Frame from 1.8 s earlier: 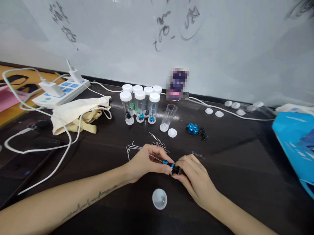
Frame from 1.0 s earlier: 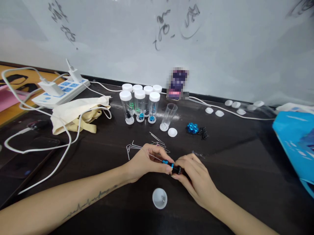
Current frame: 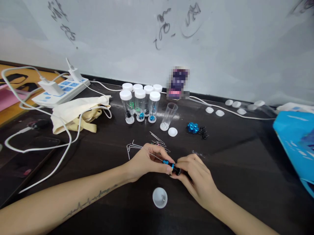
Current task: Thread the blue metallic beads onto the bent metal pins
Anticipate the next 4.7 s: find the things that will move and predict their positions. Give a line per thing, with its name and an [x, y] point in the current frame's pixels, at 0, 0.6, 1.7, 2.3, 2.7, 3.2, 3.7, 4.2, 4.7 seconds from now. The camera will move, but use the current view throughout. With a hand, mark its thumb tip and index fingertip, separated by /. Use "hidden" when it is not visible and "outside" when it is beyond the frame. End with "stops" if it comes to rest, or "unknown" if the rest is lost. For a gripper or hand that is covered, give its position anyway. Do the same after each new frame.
right hand: [176, 173]/[175, 171] [174, 173]/[174, 171] [174, 173]/[174, 172] [178, 170]/[174, 172] [172, 177]/[175, 170] [174, 174]/[176, 171] [177, 175]/[177, 174] [179, 178]/[178, 177] [179, 171]/[176, 164]

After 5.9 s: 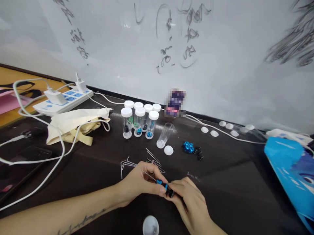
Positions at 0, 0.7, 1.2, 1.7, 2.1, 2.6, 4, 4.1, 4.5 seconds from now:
left hand: [168, 193]/[167, 184] [168, 201]/[166, 188] [168, 192]/[166, 182] [167, 195]/[167, 185] [167, 195]/[166, 185] [167, 196]/[166, 185] [167, 195]/[166, 185] stops
right hand: [172, 194]/[167, 190] [174, 199]/[169, 201] [171, 194]/[169, 190] [170, 196]/[169, 195] [171, 197]/[168, 195] [170, 196]/[167, 193] [174, 195]/[169, 199] [173, 194]/[168, 197] [172, 195]/[169, 190]

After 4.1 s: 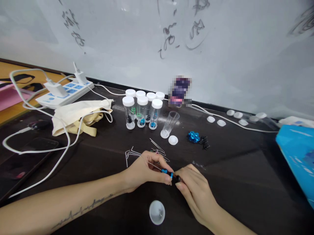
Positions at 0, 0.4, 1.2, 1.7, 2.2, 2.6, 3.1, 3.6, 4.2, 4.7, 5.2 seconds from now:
right hand: [179, 181]/[174, 184] [177, 183]/[174, 178] [180, 181]/[177, 175] [180, 182]/[178, 181] [180, 183]/[177, 180] [179, 183]/[177, 178] [179, 184]/[176, 178] [180, 181]/[176, 176] [180, 185]/[179, 187] [181, 187]/[179, 188] [179, 184]/[178, 180]

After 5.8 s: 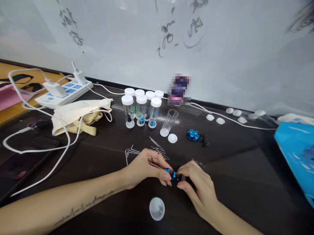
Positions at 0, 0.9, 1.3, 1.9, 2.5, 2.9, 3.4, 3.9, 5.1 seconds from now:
right hand: [178, 182]/[178, 180] [177, 182]/[177, 177] [183, 183]/[177, 181] [181, 180]/[178, 182] [180, 180]/[177, 179] [179, 179]/[177, 180] [178, 179]/[177, 180] [179, 178]/[176, 173] [178, 184]/[175, 181]

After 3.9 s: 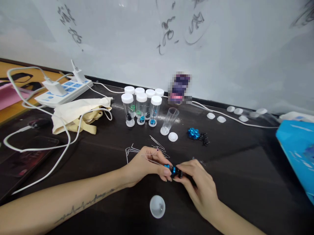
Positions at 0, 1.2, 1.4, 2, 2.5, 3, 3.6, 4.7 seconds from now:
right hand: [179, 176]/[176, 172] [179, 182]/[176, 179] [178, 178]/[177, 171] [179, 178]/[177, 171] [178, 176]/[176, 175] [178, 177]/[176, 173] [177, 178]/[177, 176] [179, 176]/[175, 173]

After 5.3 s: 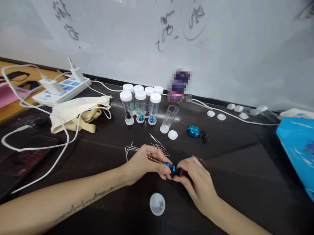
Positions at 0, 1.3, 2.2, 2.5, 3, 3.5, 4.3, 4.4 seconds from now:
right hand: [177, 175]/[177, 175] [179, 176]/[177, 178] [177, 174]/[174, 171] [180, 180]/[179, 184] [179, 177]/[177, 178] [178, 174]/[175, 172] [178, 177]/[175, 177] [179, 177]/[176, 181]

